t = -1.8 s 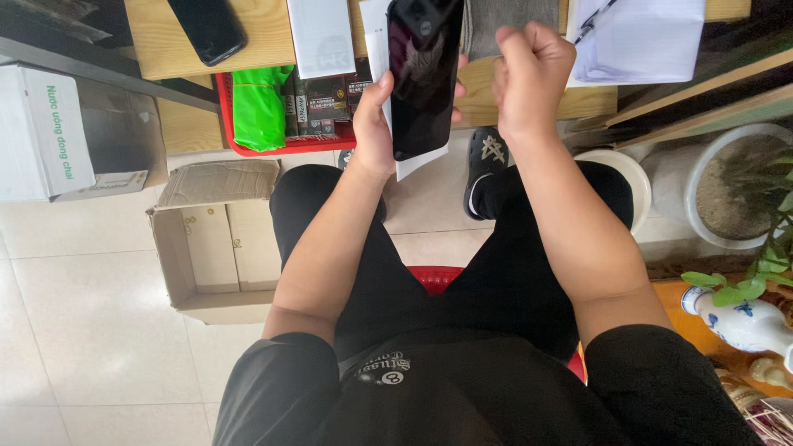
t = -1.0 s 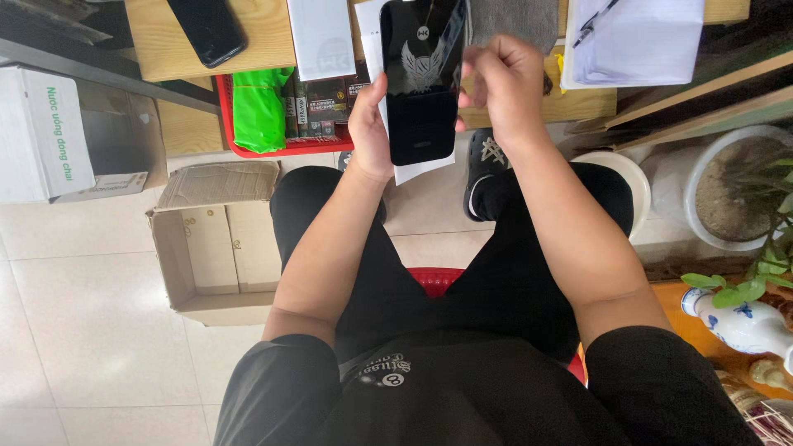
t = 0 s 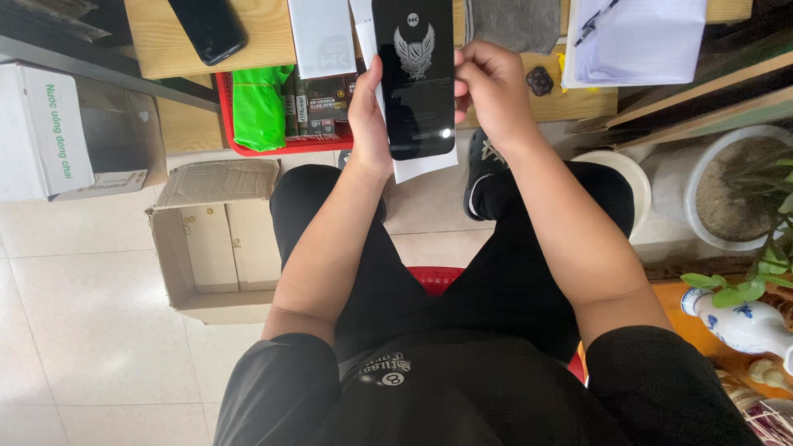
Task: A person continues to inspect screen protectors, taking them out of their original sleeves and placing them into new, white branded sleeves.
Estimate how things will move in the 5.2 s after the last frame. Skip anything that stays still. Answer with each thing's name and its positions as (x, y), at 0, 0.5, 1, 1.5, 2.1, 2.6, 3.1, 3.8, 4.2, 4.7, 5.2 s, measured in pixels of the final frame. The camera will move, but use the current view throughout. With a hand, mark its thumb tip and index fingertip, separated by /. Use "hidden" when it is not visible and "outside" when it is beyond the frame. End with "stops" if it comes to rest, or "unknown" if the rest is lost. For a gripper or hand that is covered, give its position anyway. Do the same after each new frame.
black glass screen protector with eagle logo: (416, 72) (417, 72) (420, 77) (422, 82) (422, 89) (419, 82) (394, 60) (431, 89) (417, 77) (414, 77) (438, 99)
white branded paper sleeve: (424, 167) (424, 167) (425, 171) (426, 173) (427, 175) (423, 173) (395, 163) (406, 183) (406, 174) (405, 172) (408, 185)
left hand: (377, 66)/(455, 68) (380, 61)/(450, 59) (374, 66)/(456, 65) (376, 72)/(459, 73) (377, 79)/(455, 74) (374, 74)/(450, 71) (353, 41)/(423, 40) (404, 63)/(450, 74) (383, 55)/(446, 64) (379, 52)/(431, 40) (417, 76)/(460, 101)
right hand: (452, 65)/(452, 83) (454, 73)/(451, 83) (450, 73)/(461, 96) (452, 76)/(458, 101) (450, 84)/(461, 107) (459, 69)/(458, 78) (402, 190)/(362, 141) (470, 84)/(448, 18) (456, 100)/(452, 23) (415, 160)/(380, 98) (467, 86)/(454, 8)

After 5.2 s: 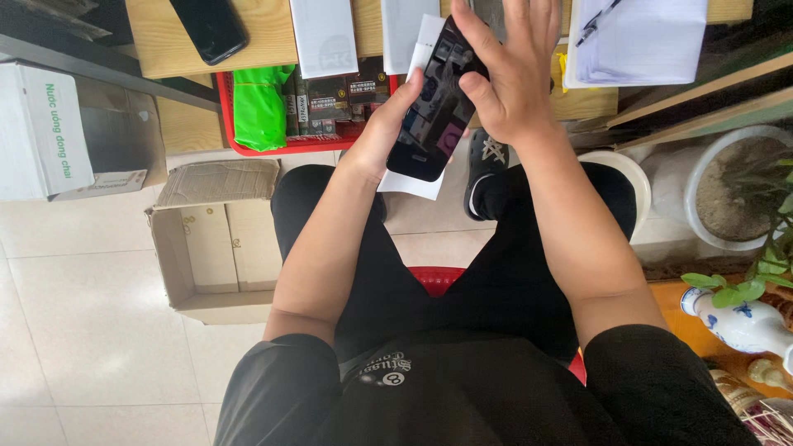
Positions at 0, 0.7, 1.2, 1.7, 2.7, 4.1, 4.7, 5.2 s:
black glass screen protector with eagle logo: (440, 99) (451, 77) (498, 65) (486, 77) (506, 36) (464, 40) (437, 51) hidden
white branded paper sleeve: (410, 185) (443, 68) (438, 68) (435, 103) (428, 121) (434, 127) (430, 125) (442, 105)
left hand: (420, 76)/(462, 101) (452, 89)/(463, 46) (429, 78)/(429, 95) (429, 90)/(430, 65) (437, 84)/(437, 83) (446, 88)/(404, 109) (432, 72)/(439, 71) (449, 93)/(448, 81)
right hand: (469, 86)/(457, 8) (453, 67)/(474, 4) (541, 15)/outside (521, 24)/(497, 5) outside (493, 26)/(486, 16) (450, 89)/(439, 52) (461, 70)/(463, 35)

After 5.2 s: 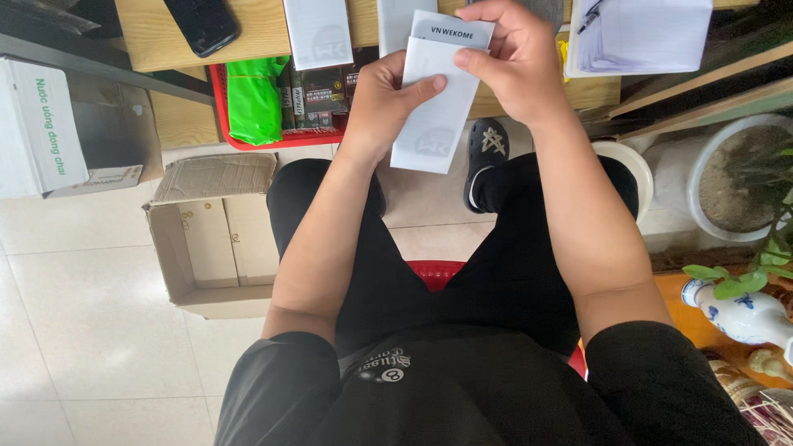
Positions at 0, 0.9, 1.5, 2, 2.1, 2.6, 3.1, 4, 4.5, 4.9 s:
white branded paper sleeve: (439, 97) (387, 74) (418, 66) (462, 86) (466, 86) (458, 102) (436, 94) (413, 65) (393, 33) (325, 19)
left hand: (446, 85)/(445, 72) (363, 27)/(371, 43) (390, 43)/(377, 82) (466, 88)/(446, 75) (470, 91)/(446, 82) (460, 82)/(451, 95) (426, 59)/(433, 62) (395, 35)/(392, 65) (392, 54)/(383, 30) (314, 20)/outside
right hand: (458, 61)/(461, 24) (399, 151)/(398, 151) (411, 106)/(397, 91) (485, 30)/(500, 66) (493, 27)/(500, 54) (459, 50)/(457, 53) (479, 19)/(467, 54) (413, 93)/(402, 91) (412, 87)/(417, 119) (418, 87)/(418, 107)

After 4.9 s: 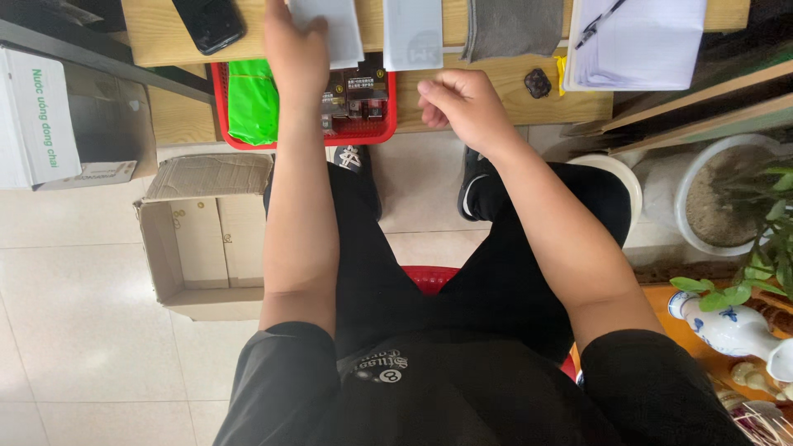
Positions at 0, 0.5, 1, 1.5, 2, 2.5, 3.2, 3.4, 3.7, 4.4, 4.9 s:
white branded paper sleeve: (335, 22) (336, 15) (330, 9) stops
white branded paper sleeve: (413, 24) (413, 24) (413, 24) (413, 24) (413, 24) (413, 24) (413, 24) (413, 24) (435, 13) (411, 60) (385, 52)
left hand: (321, 23)/outside (317, 51)/(312, 10) (352, 47)/(316, 5) (352, 45)/(316, 9) (364, 37)/outside (414, 64)/(418, 80) (415, 66)/(422, 79) (415, 73)/(421, 81) (425, 74)/(431, 83) (353, 23)/(449, 28) (314, 19)/(418, 5)
right hand: (423, 93)/(422, 112) (422, 97)/(421, 113) (416, 105)/(420, 120) (414, 112)/(417, 127) (431, 85)/(438, 99) (475, 49)/(486, 36) (457, 52)/(484, 11) (450, 53)/(472, 19) (447, 40)/(447, 55) (427, 151)/(428, 147) (442, 95)/(462, 115)

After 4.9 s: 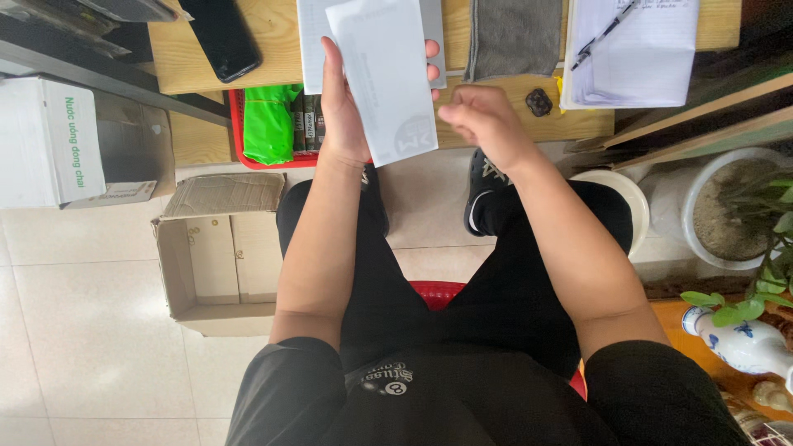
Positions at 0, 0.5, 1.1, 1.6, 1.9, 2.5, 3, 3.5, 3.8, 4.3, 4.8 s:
white branded paper sleeve: (387, 78) (420, 91) (423, 87) (434, 111) (467, 147) (470, 160) (484, 158) (484, 168) (489, 169) (457, 204) (445, 203)
black glass screen protector with eagle logo: hidden hidden (420, 10) (448, 26) (500, 75) (505, 82) (538, 63) (567, 57) (606, 48) (483, 102) (454, 118)
left hand: (322, 49)/(418, 34) (367, 65)/(457, 70) (374, 70)/(460, 74) (402, 76)/(466, 90) (445, 106)/(513, 132) (444, 107)/(519, 141) (452, 123)/(530, 142) (467, 145)/(530, 161) (476, 147)/(532, 157) (442, 102)/(511, 109) (417, 93)/(486, 97)
right hand: (443, 115)/(462, 133) (412, 157)/(414, 158) (421, 149)/(411, 128) (507, 63)/(499, 65) (531, 81)/(490, 51) (558, 104)/(495, 34) (589, 65)/(519, 24) (591, 59)/(508, 42) (585, 29)/(491, 27) (552, 25)/(457, 29) (510, 42)/(493, 35)

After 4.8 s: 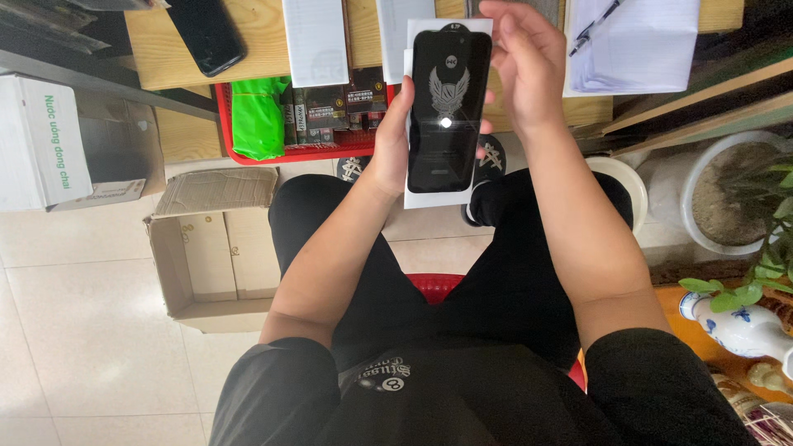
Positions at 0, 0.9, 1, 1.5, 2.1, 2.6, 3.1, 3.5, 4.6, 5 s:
white branded paper sleeve: (439, 198) (422, 187) (414, 181) (369, 165) (405, 182) (413, 198) (376, 178) (414, 196) (385, 177) (412, 191)
black glass screen protector with eagle logo: (446, 109) (420, 95) (406, 88) (357, 66) (404, 85) (434, 110) (380, 72) (430, 106) (396, 81) (427, 105)
left hand: (407, 84)/(480, 86) (379, 67)/(436, 53) (363, 61)/(418, 40) (305, 41)/(380, 25) (365, 56)/(426, 43) (402, 79)/(465, 88) (330, 50)/(407, 46) (399, 78)/(451, 79) (352, 54)/(420, 41) (397, 74)/(437, 63)
right hand: (504, 27)/(486, 20) (447, 131)/(416, 65) (430, 149)/(396, 87) (399, 202)/(358, 151) (438, 149)/(397, 95) (487, 94)/(480, 15) (397, 216)/(357, 167) (453, 126)/(425, 57) (404, 185)/(364, 131) (435, 141)/(399, 78)

